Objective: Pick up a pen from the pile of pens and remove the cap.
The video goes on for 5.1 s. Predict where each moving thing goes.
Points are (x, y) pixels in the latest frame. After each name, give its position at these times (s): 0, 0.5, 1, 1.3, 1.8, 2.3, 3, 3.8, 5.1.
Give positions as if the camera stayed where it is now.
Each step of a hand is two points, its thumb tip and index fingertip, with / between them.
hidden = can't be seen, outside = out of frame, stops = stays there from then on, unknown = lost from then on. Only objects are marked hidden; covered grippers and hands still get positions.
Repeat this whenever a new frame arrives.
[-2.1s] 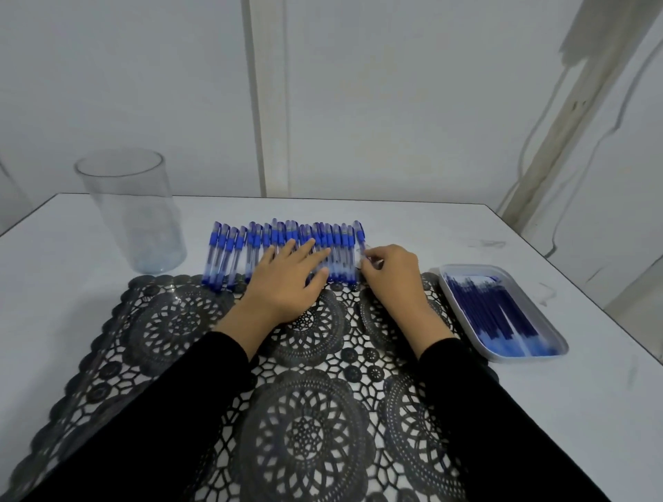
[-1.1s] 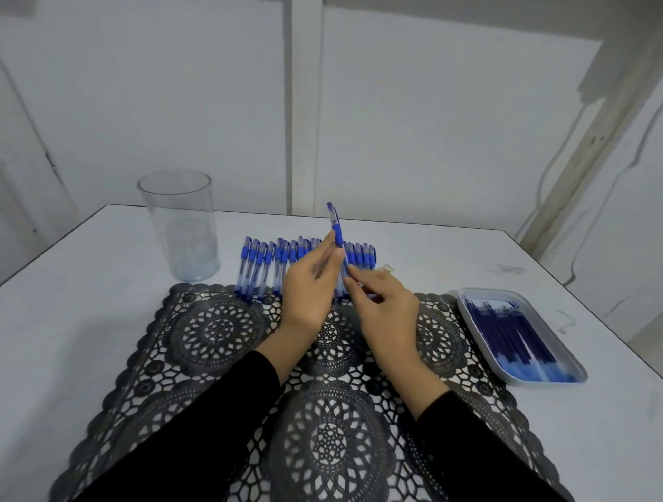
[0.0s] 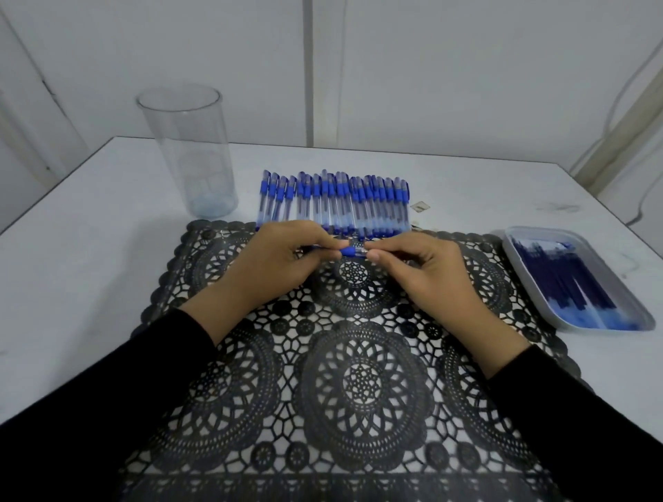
blue gel pen with clear barrel: (323, 250) (309, 242) (310, 235) (310, 236) (323, 238) (322, 239) (321, 244) (308, 242) (316, 244)
clear pen cap with blue clip: (370, 252) (381, 253) (371, 258) (363, 262) stops
small silver pen tip: hidden (350, 240) (350, 232) (352, 233) (365, 234) (366, 236) (366, 243) (387, 252) hidden
left hand: (335, 252)/(345, 237) (321, 243)/(328, 238) (321, 238)/(327, 224) (322, 237)/(328, 224) (337, 240)/(340, 226) (335, 242)/(340, 225) (335, 245)/(341, 231) (321, 242)/(326, 227) (332, 245)/(337, 229)
right hand: (372, 254)/(369, 242) (384, 248)/(380, 254) (370, 263)/(368, 252) (369, 264)/(365, 248) (365, 238)/(363, 226) (363, 245)/(366, 232) (363, 246)/(360, 239) (379, 257)/(380, 251) (379, 245)/(378, 236)

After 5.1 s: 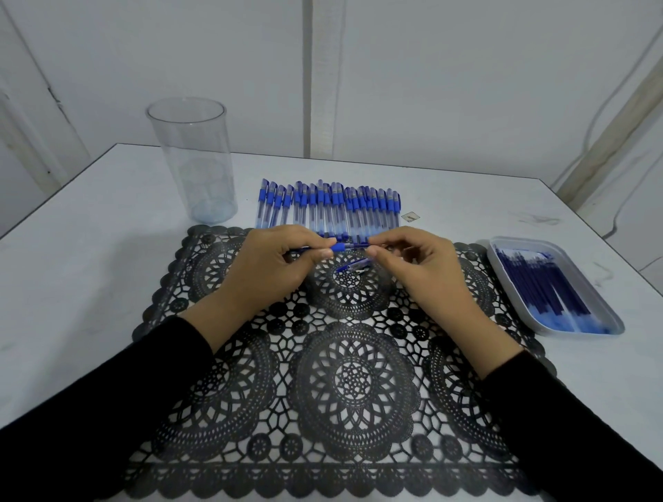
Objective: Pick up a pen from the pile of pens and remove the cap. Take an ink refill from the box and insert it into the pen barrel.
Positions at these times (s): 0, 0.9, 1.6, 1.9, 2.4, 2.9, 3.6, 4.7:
blue gel pen with clear barrel: (312, 249) (307, 236) (372, 246) (379, 244) (418, 245) (475, 257) (466, 256) (465, 240)
thin blue ink refill: (359, 245) (394, 209) (454, 289) (459, 296) (507, 302) stops
thin blue ink refill: hidden hidden hidden hidden hidden hidden (543, 291) (538, 255)
left hand: (327, 250)/(332, 236) (322, 235)/(323, 221) (388, 247)/(394, 235) (394, 244)/(398, 229) (435, 247)/(439, 235) (493, 258)/(496, 247) (482, 256)/(488, 246) (483, 243)/(487, 230)
right hand: (371, 251)/(370, 243) (436, 203)/(447, 192) (448, 244)/(449, 241) (446, 256)/(447, 252) (505, 237)/(498, 232) (539, 275)/(534, 271) (539, 275)/(528, 271) (536, 242)/(535, 246)

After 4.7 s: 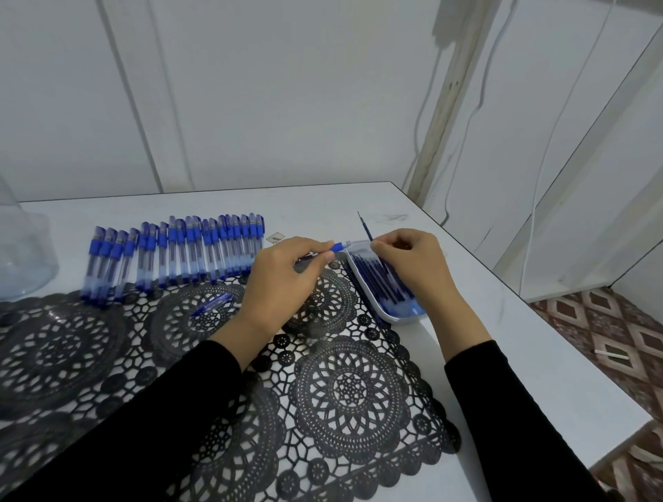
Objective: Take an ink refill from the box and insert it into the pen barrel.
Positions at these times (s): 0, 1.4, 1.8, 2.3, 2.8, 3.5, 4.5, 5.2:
blue gel pen with clear barrel: (314, 255) (158, 302) (157, 302) (152, 295) (156, 299) (156, 302) (163, 306) (166, 306)
small silver pen tip: hidden hidden hidden hidden hidden (244, 288) (219, 283) (218, 286)
thin blue ink refill: (379, 254) (254, 242) (255, 243) (240, 243) (203, 275) (168, 297) hidden hidden
left hand: (329, 254)/(331, 241) (178, 297)/(178, 278) (176, 296)/(177, 278) (172, 288)/(172, 272) (176, 294)/(175, 276) (176, 296)/(176, 278) (183, 301)/(184, 285) (185, 304)/(186, 288)
right hand: (375, 243)/(374, 247) (265, 238)/(264, 232) (267, 237)/(266, 233) (243, 246)/(244, 239) (224, 263)/(223, 254) (247, 290)/(238, 284) (225, 285)/(217, 274) (215, 291)/(213, 286)

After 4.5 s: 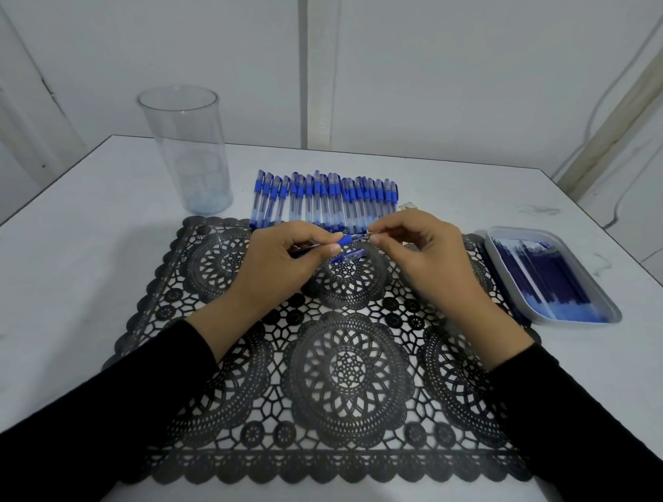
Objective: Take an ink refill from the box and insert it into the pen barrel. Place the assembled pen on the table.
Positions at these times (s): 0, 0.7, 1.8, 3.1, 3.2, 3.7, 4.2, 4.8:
blue gel pen with clear barrel: (319, 245) (322, 247) (305, 237) (331, 239) (344, 233) (426, 247) (449, 290) (467, 293)
clear pen cap with blue clip: (349, 256) (349, 256) (352, 254) (377, 226) (385, 211) (432, 190) (441, 252) (447, 254)
small silver pen tip: (369, 236) (368, 239) (349, 225) hidden hidden hidden hidden hidden
left hand: (336, 245)/(339, 231) (336, 248)/(339, 234) (324, 235)/(327, 221) (344, 242)/(341, 228) (349, 236)/(347, 220) (360, 235)/(358, 210) (378, 245)/(367, 205) (378, 243)/(367, 205)
right hand: (373, 239)/(370, 228) (365, 243)/(363, 238) (356, 257)/(356, 252) (370, 236)/(370, 215) (378, 226)/(380, 197) (426, 187)/(427, 166) (432, 239)/(438, 237) (438, 237)/(444, 242)

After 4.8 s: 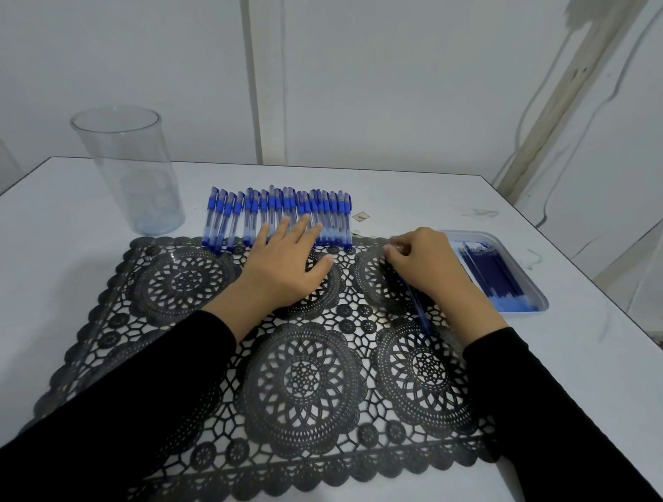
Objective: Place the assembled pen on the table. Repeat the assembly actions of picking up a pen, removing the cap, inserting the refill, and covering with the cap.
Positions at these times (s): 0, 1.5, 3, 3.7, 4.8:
blue gel pen with clear barrel: (412, 294) hidden (382, 288) stops
blue gel pen with clear barrel: (348, 220) (336, 212) (267, 273) (251, 264) (257, 261)
clear pen cap with blue clip: (347, 200) (327, 171) (313, 266) (314, 254) (292, 273)
left hand: (331, 252)/(320, 216) (317, 203)/(310, 182) (276, 273)/(285, 251) (260, 267)/(264, 244) (271, 259)/(272, 235)
right hand: (388, 243)/(394, 247) (336, 212)/(336, 202) (311, 262)/(310, 266) (324, 256)/(325, 259) (302, 248)/(301, 246)

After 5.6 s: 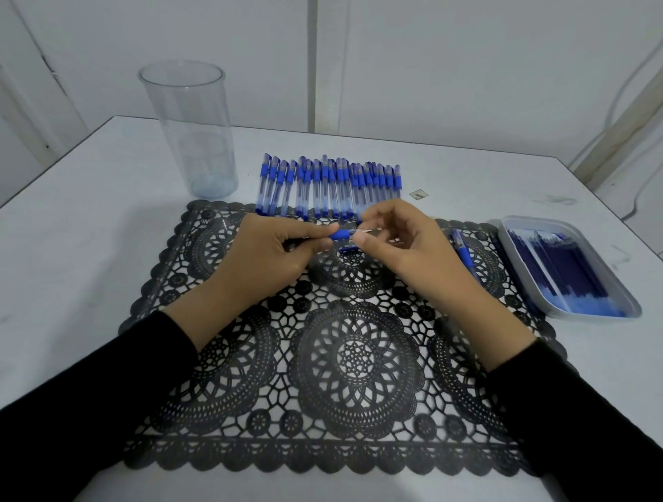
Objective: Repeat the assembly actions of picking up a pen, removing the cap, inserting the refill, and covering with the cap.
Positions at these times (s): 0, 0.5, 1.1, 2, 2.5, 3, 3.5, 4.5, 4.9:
blue gel pen with clear barrel: (314, 239) (312, 241) (305, 238) (310, 235) (307, 235) (306, 222) (417, 217) (446, 223) (477, 227)
small silver pen tip: (359, 233) (357, 237) (361, 251) hidden hidden hidden hidden hidden hidden
thin blue ink refill: hidden hidden hidden (358, 227) (363, 226) (409, 196) (533, 258) (516, 282) (516, 282)
left hand: (326, 240)/(331, 215) (325, 241)/(330, 217) (318, 237)/(321, 214) (324, 235)/(328, 210) (322, 234)/(326, 209) (322, 224)/(324, 201) (429, 221)/(434, 199) (461, 223)/(465, 207) (493, 228)/(497, 212)
right hand: (359, 235)/(360, 225) (356, 235)/(356, 224) (358, 255)/(357, 248) (359, 237)/(358, 215) (386, 230)/(391, 223) (459, 183)/(466, 175) (530, 208)/(525, 202) (526, 220)/(525, 221) (547, 248)/(541, 246)

